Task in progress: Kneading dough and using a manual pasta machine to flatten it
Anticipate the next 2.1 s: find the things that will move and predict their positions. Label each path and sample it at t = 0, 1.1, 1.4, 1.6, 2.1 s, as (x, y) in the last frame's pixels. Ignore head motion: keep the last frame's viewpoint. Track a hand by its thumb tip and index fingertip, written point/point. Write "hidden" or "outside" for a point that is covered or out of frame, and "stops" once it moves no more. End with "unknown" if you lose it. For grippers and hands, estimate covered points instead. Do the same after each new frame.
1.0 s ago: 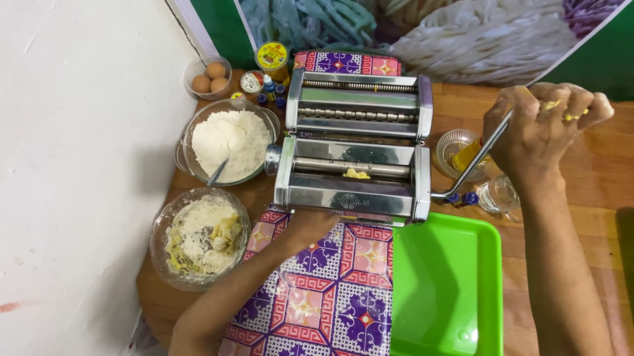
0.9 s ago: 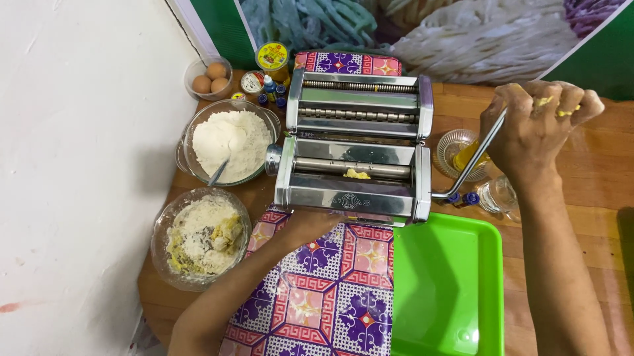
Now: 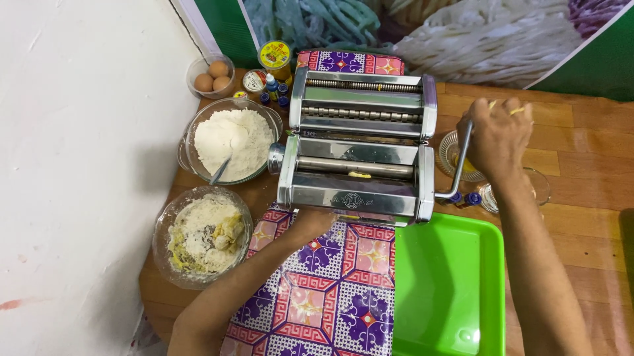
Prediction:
metal pasta machine crank handle: (462, 161) (450, 229) (458, 242) (464, 246) (483, 250)
piece of yellow dough: (360, 175) (349, 228) (345, 223) (342, 214) (343, 204)
left hand: (348, 208)/(343, 216) (344, 244)/(337, 238) (345, 242)/(322, 246) (343, 232)/(327, 237) (352, 194)/(328, 176)
right hand: (470, 114)/(482, 120) (444, 254)/(458, 268) (466, 273)/(474, 293) (474, 272)/(484, 299) (495, 272)/(514, 291)

